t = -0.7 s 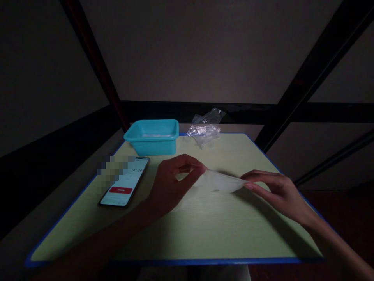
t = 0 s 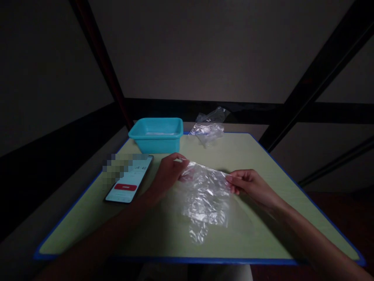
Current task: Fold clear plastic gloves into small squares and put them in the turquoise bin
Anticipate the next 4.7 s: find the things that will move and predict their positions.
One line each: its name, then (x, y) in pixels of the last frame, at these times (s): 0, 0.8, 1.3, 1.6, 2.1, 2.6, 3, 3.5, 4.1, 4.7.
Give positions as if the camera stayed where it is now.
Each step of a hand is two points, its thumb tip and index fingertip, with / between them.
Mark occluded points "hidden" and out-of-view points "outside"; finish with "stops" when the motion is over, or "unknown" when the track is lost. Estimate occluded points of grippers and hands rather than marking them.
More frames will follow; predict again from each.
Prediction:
clear plastic glove: (207, 199) (214, 191) (214, 189) (211, 190) (203, 194) (203, 188) (205, 188) stops
left hand: (190, 160)/(186, 163) (181, 163)/(179, 160) (178, 164)/(179, 162) (178, 164)/(179, 163) (178, 165)/(179, 164) (177, 165)/(178, 163) (196, 188)/(203, 187) (209, 215)/(212, 189) stops
right hand: (224, 177)/(228, 187) (241, 177)/(234, 172) (243, 185)/(237, 184) (243, 202)/(236, 196) (221, 194)/(209, 175) (217, 194)/(210, 170) (233, 204)/(227, 198) (237, 209)/(230, 211) (238, 210)/(229, 208) (231, 197)/(219, 194)

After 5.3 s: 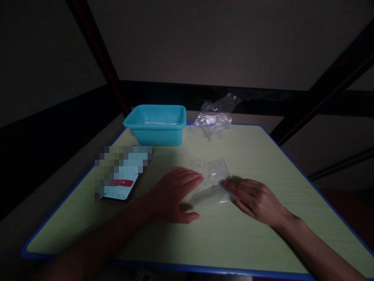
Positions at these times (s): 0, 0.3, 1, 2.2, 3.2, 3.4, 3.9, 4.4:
clear plastic glove: (208, 182) (209, 180) (211, 179) (209, 171) stops
left hand: (197, 216)/(205, 182) (206, 205)/(213, 187) (196, 187)/(199, 192) (190, 182)/(190, 171) (185, 175)/(191, 166) stops
right hand: (233, 196)/(221, 187) (233, 196)/(222, 189) (236, 195)/(225, 191) (222, 169)/(227, 178) (223, 168)/(226, 174) (223, 167)/(226, 173) (223, 167)/(225, 161) (225, 162)/(226, 162)

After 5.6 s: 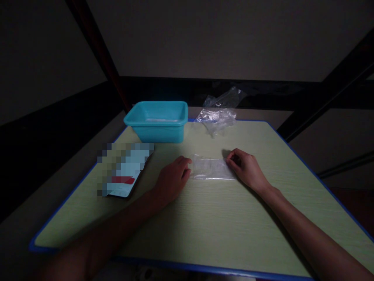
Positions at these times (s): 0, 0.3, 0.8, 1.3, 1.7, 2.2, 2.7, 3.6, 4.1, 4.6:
clear plastic glove: (212, 169) (213, 168) (212, 168) (210, 166) (212, 167) (212, 168) (213, 169) (213, 169) (214, 169) (221, 166)
left hand: (187, 170)/(191, 165) (201, 175)/(205, 168) (234, 200)/(227, 170) (235, 200)/(228, 172) (235, 201)/(235, 173) (235, 195)/(221, 164) (217, 186)/(206, 161) (210, 183)/(200, 160) (209, 182)/(200, 159) (209, 185)/(217, 181)
right hand: (228, 160)/(228, 162) (227, 160)/(228, 163) (228, 159)/(228, 163) (220, 176)/(215, 162) (219, 188)/(223, 158) (220, 188)/(220, 161) (218, 188)/(218, 161) (218, 188)/(220, 161) (223, 186)/(223, 160) (237, 166)/(236, 161)

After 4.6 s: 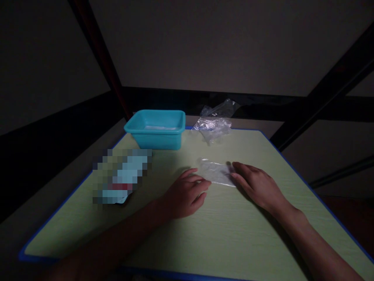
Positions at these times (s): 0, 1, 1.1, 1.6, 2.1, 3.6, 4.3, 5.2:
clear plastic glove: (216, 173) (209, 176) (209, 176) (208, 176) (209, 174) (210, 177) (210, 174) (209, 165)
left hand: (204, 191)/(212, 188) (198, 182)/(204, 185) (199, 183)/(203, 187) (199, 183)/(202, 188) (208, 200)/(208, 188) (197, 183)/(201, 185) (196, 181)/(202, 184) (198, 167)/(195, 173)
right hand: (231, 173)/(231, 168) (225, 194)/(222, 194) (224, 197)/(221, 195) (225, 196)/(223, 199) (226, 194)/(222, 198) (223, 191)/(216, 188) (220, 189)/(211, 184) (216, 169)/(217, 175)

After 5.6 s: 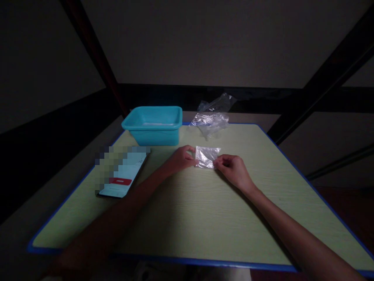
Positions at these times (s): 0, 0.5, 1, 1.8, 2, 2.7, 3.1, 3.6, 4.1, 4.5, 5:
left hand: (199, 163)/(196, 155) (197, 164)/(197, 151) (196, 165)/(197, 150) (203, 169)/(208, 157) (205, 171)/(207, 157) (204, 170)/(207, 157) (205, 172)/(207, 157) (205, 173)/(208, 158) (201, 167)/(206, 151) (196, 164)/(206, 165) (199, 167)/(206, 162)
right hand: (214, 161)/(216, 168) (215, 164)/(216, 155) (216, 166)/(219, 148) (216, 167)/(216, 151) (217, 168)/(216, 151) (203, 169)/(206, 155) (203, 171)/(207, 155) (202, 174)/(205, 156) (208, 177)/(208, 158) (213, 172)/(211, 172) (214, 166)/(209, 165)

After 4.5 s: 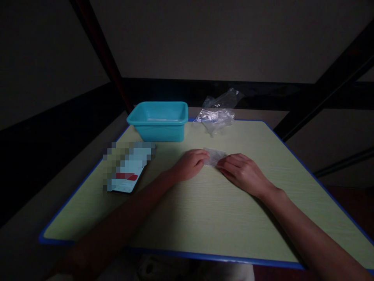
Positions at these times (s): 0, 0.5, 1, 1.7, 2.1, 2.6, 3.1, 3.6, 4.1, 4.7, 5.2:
clear plastic glove: (214, 157) (212, 156) (214, 156) (217, 159) (221, 156) (222, 165) (221, 166) (219, 159) (216, 153) (224, 148) (211, 160)
left hand: (201, 160)/(211, 161) (204, 163)/(211, 159) (208, 166)/(211, 162) (207, 160)/(208, 157) (209, 158)/(205, 159) (212, 163)/(210, 162) (214, 162)/(212, 168) (212, 158)/(210, 162) (209, 153)/(207, 158) (208, 151)/(209, 156) (203, 155)/(212, 154)
right hand: (219, 168)/(217, 168) (220, 163)/(214, 162) (220, 163)/(216, 162) (225, 159)/(219, 160) (232, 156)/(231, 152) (225, 154)/(224, 159) (223, 157)/(223, 161) (228, 152)/(227, 135) (223, 157)/(220, 148) (228, 156)/(225, 146) (221, 176)/(210, 174)

